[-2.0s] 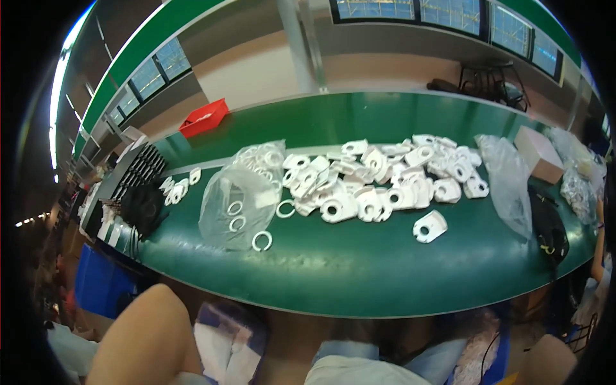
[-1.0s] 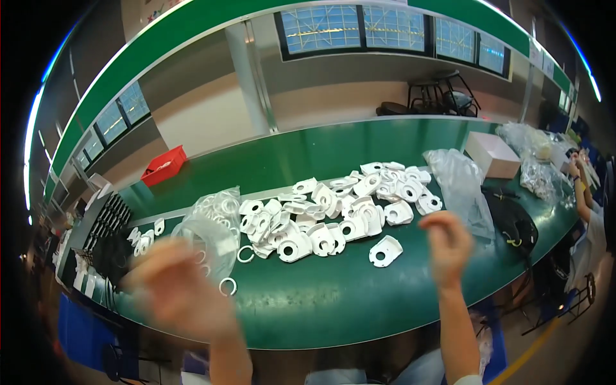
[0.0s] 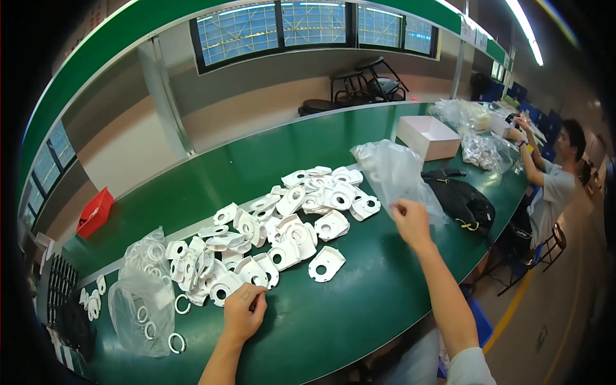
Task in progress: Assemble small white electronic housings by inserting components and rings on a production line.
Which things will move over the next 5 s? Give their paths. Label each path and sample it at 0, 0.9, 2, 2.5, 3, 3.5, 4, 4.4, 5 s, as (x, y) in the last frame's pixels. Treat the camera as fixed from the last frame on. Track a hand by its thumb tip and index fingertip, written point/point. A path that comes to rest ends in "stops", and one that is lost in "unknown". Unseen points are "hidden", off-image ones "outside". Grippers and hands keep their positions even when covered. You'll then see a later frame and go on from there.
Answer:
white plastic housing: (326, 264) (326, 264) (273, 285) (275, 281) (274, 279) (267, 276) (292, 313) (279, 316) (278, 306)
white split ring: (176, 343) (176, 343) (176, 343) (176, 343) (176, 343) (176, 343) (176, 343) (178, 346) (189, 333)
white round insert: hidden hidden (318, 236) (299, 265) (294, 267) (277, 281) (293, 308) (277, 308) (276, 297)
clear plastic bag of inserts: (397, 178) (395, 212) stops
left hand: (262, 295)/(265, 292) (265, 298)/(269, 296) (276, 285)/(281, 284) (277, 291)/(275, 274) (280, 292)/(277, 272) (274, 287)/(274, 272) (290, 301)/(290, 297) (178, 336)/(174, 330) (186, 327)/(183, 322)
right hand: (395, 207)/(397, 207) (399, 212)/(403, 205) (325, 228)/(321, 226) (307, 257)/(300, 256) (300, 271)/(294, 264) (293, 297)/(282, 287) (308, 307)/(302, 299) (289, 309)/(282, 301) (289, 300)/(279, 295)

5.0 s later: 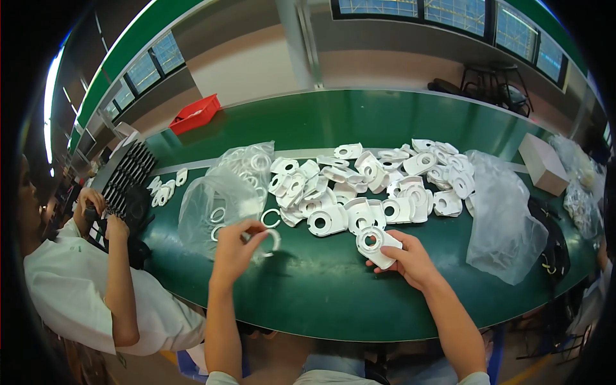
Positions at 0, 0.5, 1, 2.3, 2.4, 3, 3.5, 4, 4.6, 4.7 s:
white plastic housing: (379, 246) (384, 242) (391, 240) (382, 240) stops
white split ring: (268, 242) (363, 241) (363, 230) (378, 228) (376, 230) (377, 234) stops
white round insert: (371, 241) (375, 236) (381, 236) (379, 230) (377, 231) (378, 235) stops
left hand: (266, 236)/(265, 230) (358, 230)/(361, 225) (354, 226)/(356, 218) (370, 237)/(363, 228) (371, 238)/(366, 225) (369, 239)/(365, 226) (369, 240)/(365, 227) (368, 241)/(368, 228) (365, 237)/(366, 233) (365, 237)/(366, 233)
right hand: (382, 248)/(373, 240) (384, 254)/(378, 234) (388, 244)/(385, 229) (387, 238)/(382, 220) (386, 239)/(380, 220) (388, 239)/(383, 219) (384, 246)/(382, 219) (385, 249)/(385, 217) (383, 249)/(378, 230) (383, 249)/(378, 230)

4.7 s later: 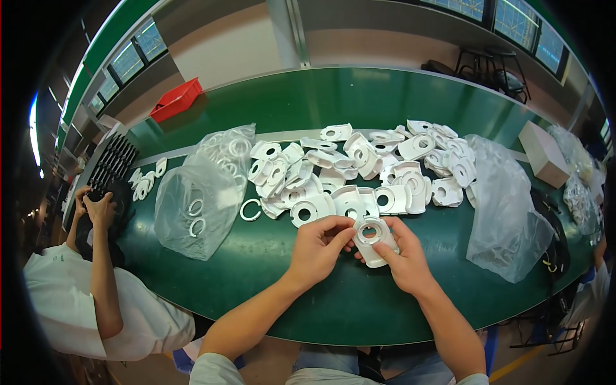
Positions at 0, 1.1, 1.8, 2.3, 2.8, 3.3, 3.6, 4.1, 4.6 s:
white plastic housing: (375, 243) (370, 248) (373, 249) (179, 266) (142, 204) stops
white plastic housing: (311, 211) (311, 211) (311, 211) (311, 211) (311, 211) (320, 209) (320, 219) (364, 241) (361, 238)
white split ring: (369, 232) (366, 236) (368, 238) (173, 272) hidden hidden hidden hidden hidden
white round insert: (369, 233) (366, 237) (368, 238) (173, 272) hidden hidden hidden hidden hidden
white round insert: hidden hidden hidden hidden hidden hidden hidden (500, 240) (363, 245)
left hand: (354, 232)/(356, 227) (364, 243)/(363, 225) (359, 231)/(361, 228) (166, 277)/(168, 276) (164, 233)/(150, 222) (319, 227)/(313, 195) (325, 223)/(312, 203) (350, 233)/(352, 224) (348, 230)/(352, 221)
right hand: (374, 245)/(369, 224) (380, 229)/(367, 232) (369, 254)/(364, 230) (373, 238)/(358, 242) (364, 248)/(355, 251) (509, 239)/(506, 242) (509, 224)/(510, 223) (513, 242)/(504, 243) (373, 266)/(368, 254)

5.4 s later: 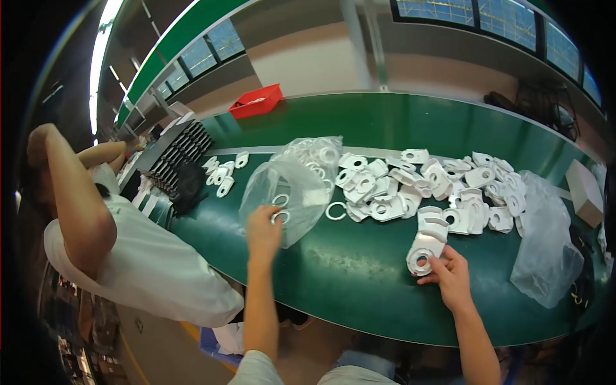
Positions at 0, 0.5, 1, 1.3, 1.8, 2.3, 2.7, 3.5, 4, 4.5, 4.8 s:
white plastic housing: (425, 253) (422, 251) (433, 245) (433, 244) (430, 252) (434, 254) (441, 254) (430, 247) (432, 247) (435, 247) (424, 257)
white split ring: (280, 218) (287, 232) (428, 252) (426, 251) (425, 261) (429, 265) (437, 264) (430, 254) (429, 254) (426, 252) (421, 247)
white round insert: (421, 261) (417, 258) (425, 252) (425, 251) (424, 260) (427, 264) (436, 263) (428, 254) (428, 254) (424, 253) (420, 248)
left hand: (281, 216)/(278, 209) (292, 231)/(292, 229) (416, 258)/(411, 250) (417, 258)/(406, 246) (419, 246)/(419, 241) (423, 254)/(424, 249) (427, 261)/(431, 252) (419, 258)/(422, 249) (419, 259)/(422, 244) (417, 249)/(421, 238) (422, 229)/(427, 222)
right hand: (431, 257)/(426, 245) (425, 259)/(423, 244) (445, 249)/(434, 240) (436, 253)/(434, 237) (433, 253)/(429, 242) (436, 254)/(431, 245) (443, 250)/(439, 238) (432, 261)/(429, 246) (432, 266)/(426, 254) (434, 264)/(449, 229) (424, 260)/(418, 245)

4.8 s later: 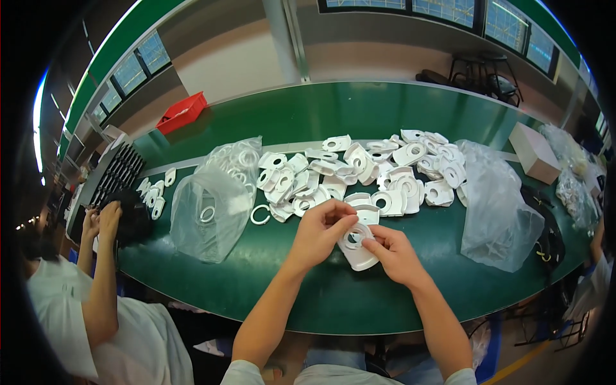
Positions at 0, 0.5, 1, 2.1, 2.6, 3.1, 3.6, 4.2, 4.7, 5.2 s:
white plastic housing: (359, 246) (375, 241) (380, 246) (367, 230) (339, 220) (313, 273) (153, 234) hidden hidden hidden
white plastic housing: (366, 212) (366, 212) (366, 212) (366, 212) (366, 212) (366, 212) (366, 212) (366, 212) (366, 212) (376, 227)
white split ring: (353, 237) (371, 232) (376, 239) hidden (335, 210) (309, 263) (148, 234) hidden hidden hidden
white round insert: (353, 237) (371, 232) (376, 239) (365, 225) (335, 210) (309, 263) (148, 234) hidden hidden hidden
left hand: (351, 218)/(357, 209) (358, 231)/(362, 221) (366, 236)/(369, 226) (363, 239)/(361, 223) (326, 208)/(331, 203) (297, 255)/(297, 264) (142, 233)/(147, 236) (298, 226)/(290, 203) (381, 243)/(382, 221) (372, 243)/(369, 222)
right hand: (360, 249)/(352, 234) (380, 234)/(371, 225) (384, 230)/(376, 237) (365, 241)/(365, 216) (377, 246)/(395, 223) (413, 275)/(410, 268) (409, 279)/(405, 274) (402, 280)/(398, 276) (510, 216)/(507, 214) (504, 212)/(508, 206)

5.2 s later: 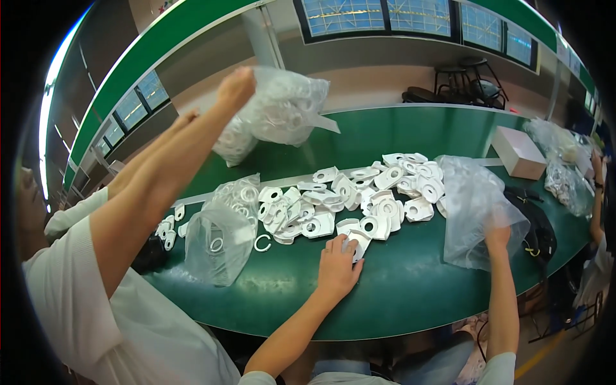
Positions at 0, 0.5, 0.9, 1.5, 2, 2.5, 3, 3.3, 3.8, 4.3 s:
white plastic housing: (356, 245) (356, 244) (357, 245) (383, 261) (378, 266) (386, 275) (387, 276) (387, 278) (387, 276) (385, 273)
white split ring: (263, 243) (263, 243) (263, 243) (263, 243) (263, 243) (263, 243) (263, 243) (263, 241) (322, 255) (386, 264)
white round insert: hidden hidden (487, 248) (402, 263) (422, 258) (385, 266) (388, 266) (389, 268) (388, 266) (386, 263)
left hand: (360, 260)/(355, 242) (361, 258)/(355, 240) (357, 246)/(352, 233) (373, 261)/(379, 252) (366, 263)/(377, 258) (381, 266)/(380, 253) (380, 271)/(382, 256) (257, 236)/(255, 233) (310, 253)/(310, 249) (379, 274)/(376, 272)
right hand: (488, 216)/(491, 210) (488, 222)/(492, 211) (494, 249)/(492, 243) (412, 264)/(409, 260) (428, 261)/(425, 257) (400, 265)/(401, 257) (394, 266)/(387, 260) (395, 266)/(386, 264) (397, 264)/(386, 262) (397, 266)/(388, 257)

